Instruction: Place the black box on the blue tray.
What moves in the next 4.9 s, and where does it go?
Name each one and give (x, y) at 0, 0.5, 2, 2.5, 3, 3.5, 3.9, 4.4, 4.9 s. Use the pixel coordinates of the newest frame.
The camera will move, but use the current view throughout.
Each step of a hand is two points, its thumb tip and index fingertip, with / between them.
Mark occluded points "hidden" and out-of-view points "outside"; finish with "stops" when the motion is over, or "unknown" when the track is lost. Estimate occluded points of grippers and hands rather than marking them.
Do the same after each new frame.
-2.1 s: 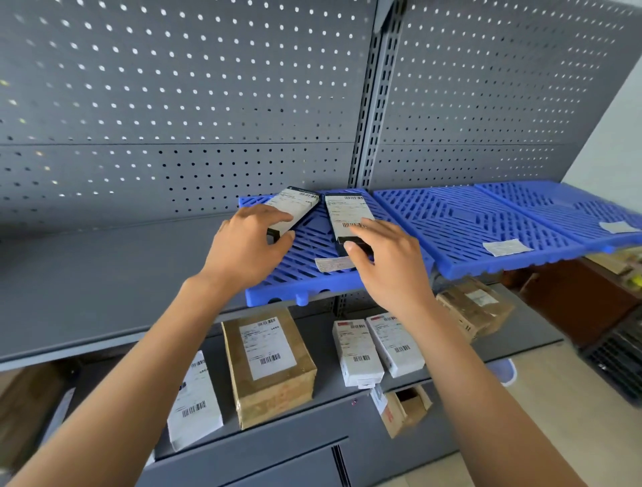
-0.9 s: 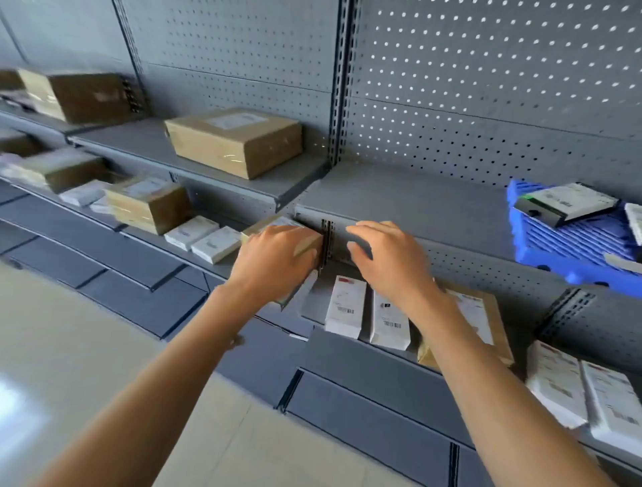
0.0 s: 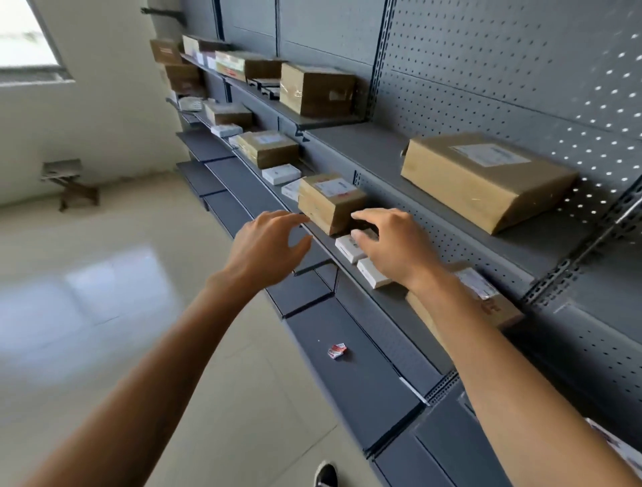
left hand: (313, 235)/(311, 216) (287, 181)/(282, 169) (185, 103)/(184, 100) (211, 85)/(212, 80) (245, 80)/(250, 71) (254, 87)/(261, 81) (255, 81)/(260, 76) (254, 88)/(262, 83) (249, 88)/(256, 83)
right hand: (357, 230)/(356, 213) (324, 174)/(321, 161) (211, 103)/(210, 98) (238, 86)/(237, 81) (259, 87)/(268, 83) (256, 89)/(264, 91) (257, 89)/(272, 88) (262, 94)/(268, 94) (257, 96)/(263, 93)

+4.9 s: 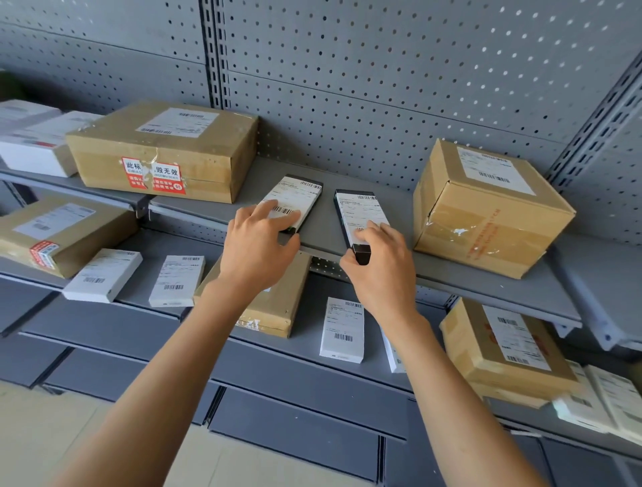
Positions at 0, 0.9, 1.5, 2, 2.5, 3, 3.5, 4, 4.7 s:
black box with white label: (289, 203) (405, 290) outside outside outside outside outside outside outside
black box with white label: (362, 221) (548, 336) outside outside outside outside outside outside hidden
left hand: (293, 234)/(295, 212) (426, 385)/(433, 345) outside outside outside outside outside outside outside
right hand: (351, 254)/(357, 241) (555, 432)/(578, 385) outside outside outside outside outside outside unknown

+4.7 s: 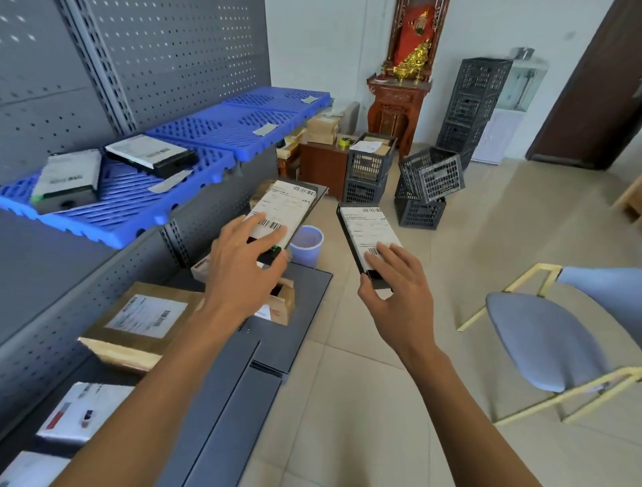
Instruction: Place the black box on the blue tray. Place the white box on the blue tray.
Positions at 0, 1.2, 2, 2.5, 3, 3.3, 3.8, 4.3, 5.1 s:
black box with white label: (280, 217) (61, 150) (52, 170) (51, 174) (51, 174) (51, 174) hidden hidden hidden
black box with white label: (370, 241) (171, 138) (143, 141) (146, 140) (147, 144) (147, 144) hidden hidden hidden
left hand: (280, 255)/(280, 231) (100, 178)/(87, 158) (103, 169)/(70, 161) (121, 176)/(90, 170) (108, 229)/(78, 225) (3, 419)/outside unknown
right hand: (364, 279)/(370, 254) (195, 157)/(179, 141) (172, 152)/(148, 143) (173, 149)/(154, 144) (153, 191)/(136, 194) (88, 311)/(53, 321) unknown

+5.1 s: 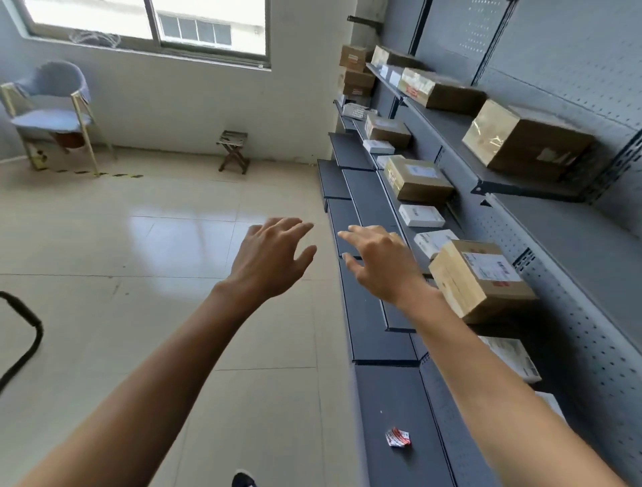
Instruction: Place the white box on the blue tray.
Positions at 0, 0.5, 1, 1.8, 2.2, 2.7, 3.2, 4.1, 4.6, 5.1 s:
white box with red mark: (389, 71) (389, 71) (389, 71) (389, 71) (389, 71) (389, 71) (389, 71) (389, 71) (392, 67) (371, 61)
white box with barcode label: (398, 77) (398, 77) (398, 77) (398, 77) (398, 77) (398, 77) (398, 77) (398, 77) (402, 72) (381, 62)
left hand: (312, 246)/(309, 222) (282, 189)/(280, 175) (322, 149)/(320, 139) (309, 111)/(309, 107) (302, 100)/(303, 98) (309, 91)/(309, 90) (342, 74)/(344, 70) (391, 71)/(398, 69) (385, 74)/(393, 69) (363, 67)/(371, 63)
right hand: (347, 254)/(342, 231) (324, 194)/(325, 180) (352, 156)/(353, 147) (333, 119)/(333, 116) (324, 108)/(326, 106) (327, 97)/(329, 96) (354, 71)/(356, 70) (392, 74)/(404, 75) (391, 81)/(401, 78) (372, 72)/(381, 67)

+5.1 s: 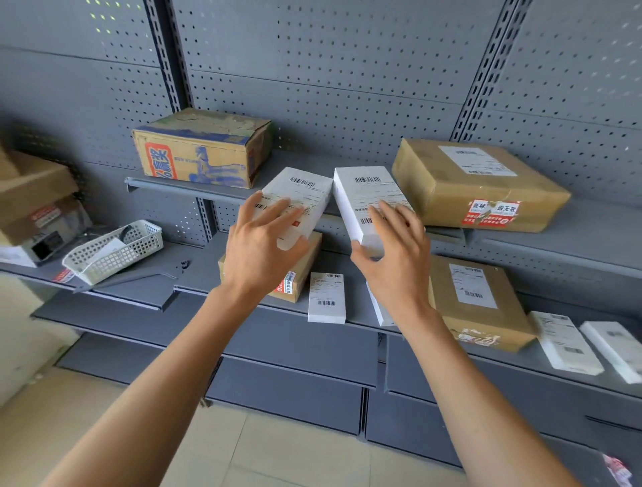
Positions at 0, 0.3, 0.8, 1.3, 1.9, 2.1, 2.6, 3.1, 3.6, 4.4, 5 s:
white box with red mark: (292, 206) (311, 225) (406, 279) outside outside outside outside outside outside outside hidden
white box with barcode label: (372, 205) (417, 225) (559, 310) outside outside hidden outside outside hidden hidden hidden
left hand: (300, 236)/(298, 209) (317, 271)/(317, 238) (412, 340)/(414, 302) outside outside outside outside outside outside outside unknown
right hand: (361, 238)/(373, 212) (404, 269)/(421, 236) (529, 370)/(565, 333) outside unknown

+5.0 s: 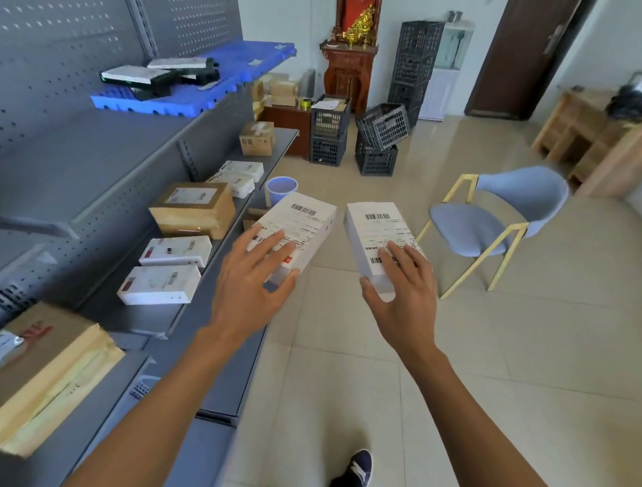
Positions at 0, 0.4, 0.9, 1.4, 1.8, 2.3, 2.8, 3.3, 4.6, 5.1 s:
white box with red mark: (291, 236) (337, 172) (327, 142) (317, 106) (322, 95) (299, 53) (252, 32) (223, 36) (220, 54) (220, 54)
white box with barcode label: (381, 244) (408, 183) (385, 149) (368, 121) (367, 104) (335, 64) (286, 39) (249, 34) (247, 47) (247, 47)
left hand: (292, 269)/(287, 243) (341, 196)/(334, 178) (330, 158)/(322, 145) (320, 118)/(314, 109) (324, 105)/(319, 96) (303, 63)/(297, 54) (261, 41)/(253, 32) (239, 38)/(226, 33) (264, 64)/(256, 62) (300, 117)/(291, 117)
right hand: (367, 278)/(385, 253) (397, 208)/(411, 188) (376, 166)/(385, 151) (360, 136)/(369, 123) (360, 116)/(367, 105) (335, 76)/(340, 64) (289, 51)/(291, 41) (259, 45)/(255, 34) (275, 59)/(265, 55) (306, 104)/(297, 103)

